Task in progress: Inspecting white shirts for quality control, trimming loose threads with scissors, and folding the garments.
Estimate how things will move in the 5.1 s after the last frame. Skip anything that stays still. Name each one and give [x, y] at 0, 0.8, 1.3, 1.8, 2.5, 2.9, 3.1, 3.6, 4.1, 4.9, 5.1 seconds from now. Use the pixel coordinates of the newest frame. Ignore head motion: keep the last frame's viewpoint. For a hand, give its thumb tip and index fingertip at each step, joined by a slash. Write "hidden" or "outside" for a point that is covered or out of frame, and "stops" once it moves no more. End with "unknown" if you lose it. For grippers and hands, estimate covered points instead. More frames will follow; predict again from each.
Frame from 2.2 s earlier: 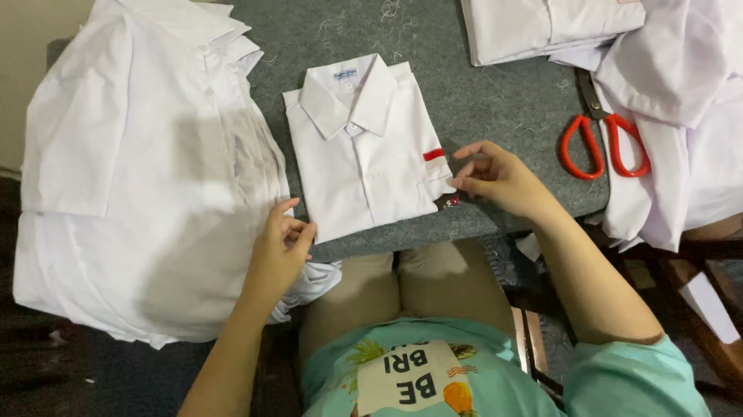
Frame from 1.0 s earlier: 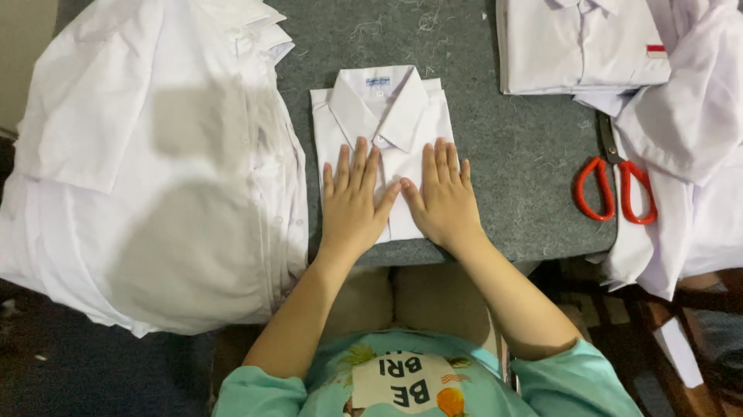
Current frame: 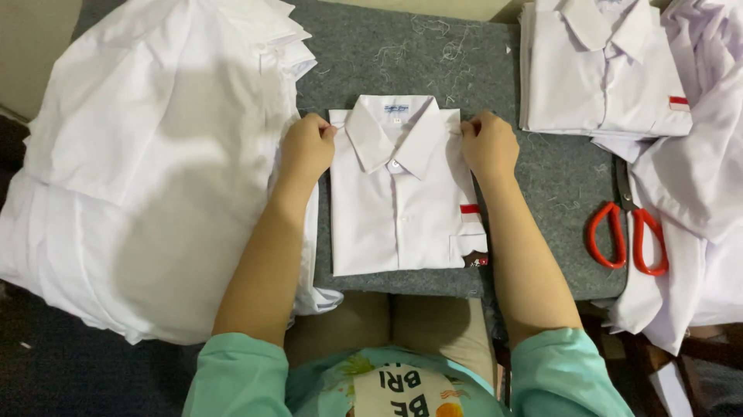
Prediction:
folded white shirt with red badge: [402, 191] [397, 195] [396, 191] [398, 193] [396, 192] [425, 213] [480, 185] [639, 32] [632, 40] [605, 51] [601, 55]
left hand: [333, 129]/[327, 131] [427, 197]/[417, 141] [390, 140]/[376, 107] [390, 149]/[373, 112] [346, 160]/[322, 166] [374, 184]/[352, 157] [416, 163]/[390, 114] [562, 20]/outside [547, 26]/[539, 19] [589, 20]/outside [589, 18]/outside
right hand: [465, 124]/[473, 131] [414, 142]/[416, 107] [405, 135]/[431, 96] [394, 148]/[418, 115] [435, 175]/[450, 174] [462, 189]/[462, 152] [514, 173]/[516, 129] [686, 28]/[698, 2] [669, 38]/[674, 21] [601, 10]/[600, 3] [598, 12]/[597, 7]

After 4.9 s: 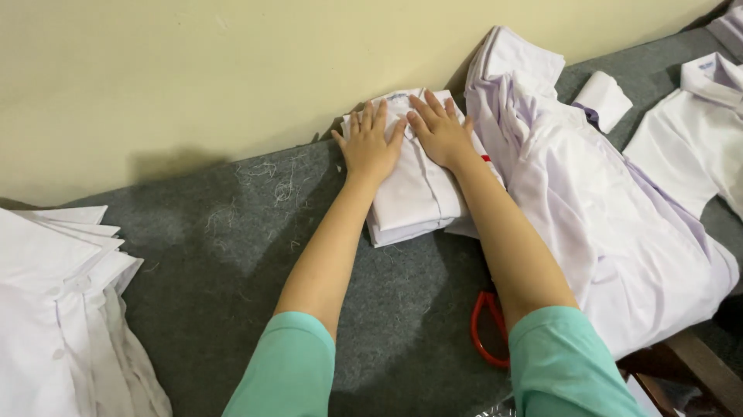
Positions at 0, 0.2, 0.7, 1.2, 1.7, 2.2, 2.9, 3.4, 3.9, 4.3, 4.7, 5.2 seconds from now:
white short-sleeved shirt: [52, 324] [52, 324] [52, 324] [52, 324] [52, 324] [52, 324] [52, 324] [52, 324] [52, 324] outside outside outside
left hand: [404, 123]/[384, 103] [405, 120]/[385, 103] [450, 201]/[426, 152] [411, 114]/[387, 84] [401, 136]/[379, 108] [397, 229]/[384, 220] [389, 225]/[384, 227] [369, 323]/[362, 316] outside outside outside outside
right hand: [409, 113]/[411, 100] [410, 113]/[413, 100] [448, 169]/[455, 143] [434, 96]/[436, 79] [421, 117]/[427, 98] [418, 180]/[432, 151] [471, 188]/[493, 163] [442, 217]/[471, 180] [168, 307]/[170, 259] outside outside/[26, 327] [36, 354]/[52, 304]

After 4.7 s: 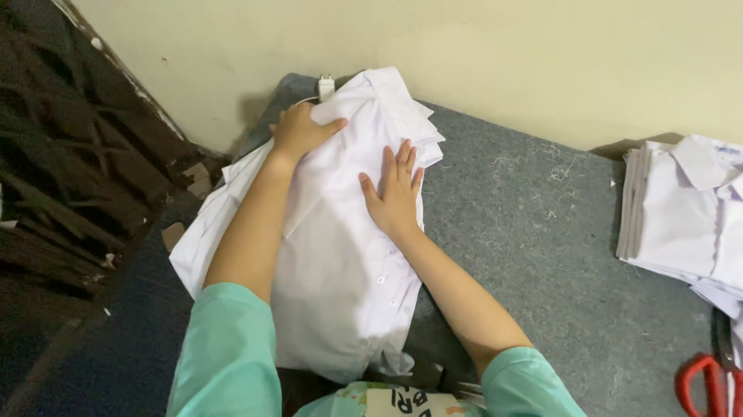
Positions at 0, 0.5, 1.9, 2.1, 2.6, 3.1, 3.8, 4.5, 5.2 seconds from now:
white short-sleeved shirt: [337, 226] [336, 217] [485, 228] [469, 220] [479, 228] [493, 247] [493, 251] [470, 265] [479, 270]
left hand: [346, 124]/[317, 111] [332, 99]/[334, 94] [448, 55]/[404, 33] [403, 148]/[383, 126] [429, 213]/[415, 202] [389, 232]/[383, 209] [447, 353]/[451, 299] [332, 325]/[337, 318] [384, 255]/[365, 234]
right hand: [361, 176]/[387, 149] [379, 167]/[398, 145] [600, 293]/[607, 268] [604, 281]/[630, 263] [590, 360]/[611, 368] outside [448, 253]/[451, 231] [555, 179]/[578, 139] [568, 359]/[597, 380]

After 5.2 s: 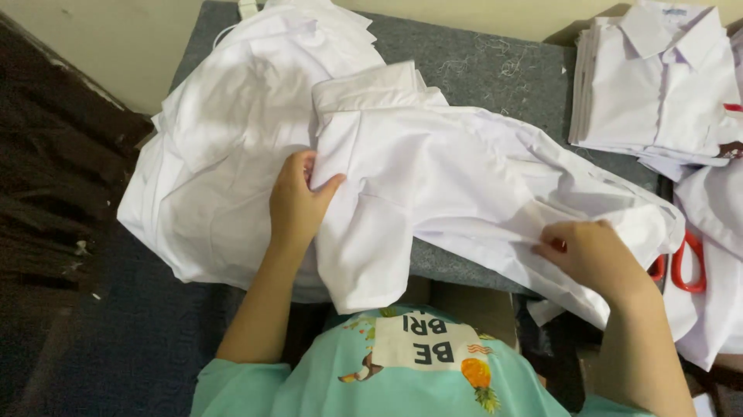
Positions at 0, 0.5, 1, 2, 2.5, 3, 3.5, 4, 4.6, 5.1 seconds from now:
white short-sleeved shirt: [453, 191] [481, 192] [473, 190] [489, 202] [489, 207] [498, 187] [473, 188] [451, 204] [451, 197] [447, 197]
left hand: [340, 180]/[316, 161] [379, 186]/[375, 183] [380, 189]/[373, 181] [400, 183]/[388, 141] [315, 157]/[333, 124] [342, 159]/[295, 117] [310, 205]/[305, 217] [275, 215]/[273, 211] [314, 199]/[286, 183] [311, 209]/[303, 181]
right hand: [531, 247]/[558, 260] [383, 198]/[384, 181] [399, 159]/[392, 157] [590, 316]/[595, 289] [684, 272]/[686, 272] [641, 234]/[646, 245] [632, 275]/[638, 288] [558, 275]/[554, 267] [471, 230]/[469, 224] [524, 26]/[526, 39]

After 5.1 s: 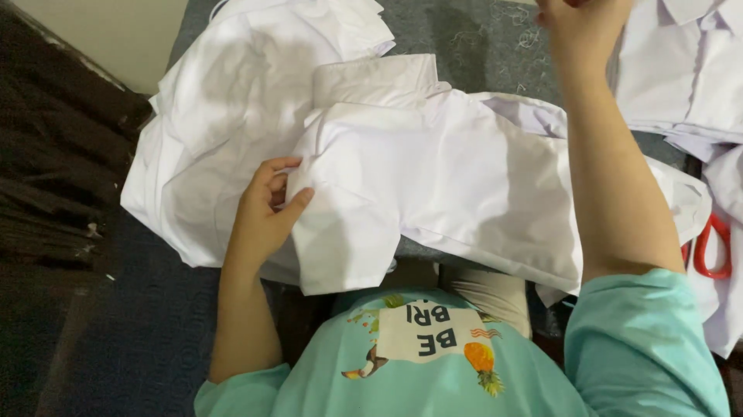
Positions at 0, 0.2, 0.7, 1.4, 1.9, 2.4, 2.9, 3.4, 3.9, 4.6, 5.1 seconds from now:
white short-sleeved shirt: [453, 180] [449, 177] [459, 176] [462, 181] [450, 183] [457, 191] [460, 203] [455, 200] [436, 202] [438, 211] [434, 203]
left hand: [310, 193]/[301, 163] [285, 207]/[286, 180] [319, 183]/[290, 149] [311, 184]/[296, 147] [277, 169]/[269, 176] [336, 197]/[350, 130] [332, 233]/[312, 139] [359, 187]/[318, 165] [221, 145]/[219, 128] [214, 117]/[216, 120] [256, 125]/[227, 95]
right hand: outside/[542, 4] [506, 62]/[492, 35] [403, 180]/[402, 174] [534, 39]/[549, 52] [606, 218]/[627, 178] [589, 227]/[617, 202] [676, 250]/[688, 232] [648, 359]/[625, 364] [678, 257]/[681, 256] [613, 347]/[606, 368] [541, 216]/[533, 202]

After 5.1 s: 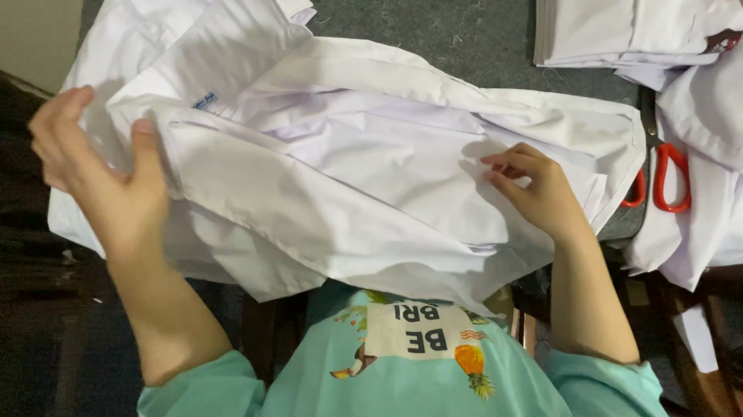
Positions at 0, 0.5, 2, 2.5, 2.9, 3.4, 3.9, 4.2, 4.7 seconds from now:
white short-sleeved shirt: [366, 180] [380, 175] [364, 146] [370, 177] [375, 199] [377, 214] [367, 206] [362, 203] [352, 200]
left hand: [141, 124]/[88, 95] [340, 196]/[332, 170] outside [168, 59]/[155, 68] [194, 93]/[174, 68] [357, 173]/[346, 133] [334, 144]/[334, 139] [336, 140]/[340, 127] [308, 130]/[287, 77]
right hand: [489, 174]/[481, 161] [469, 130]/[472, 125] [541, 46]/[580, 66] [656, 168]/[659, 159] [582, 201]/[609, 177] [643, 169]/[668, 174] [650, 161]/[656, 157] [373, 173]/[364, 151] [318, 124]/[311, 118]

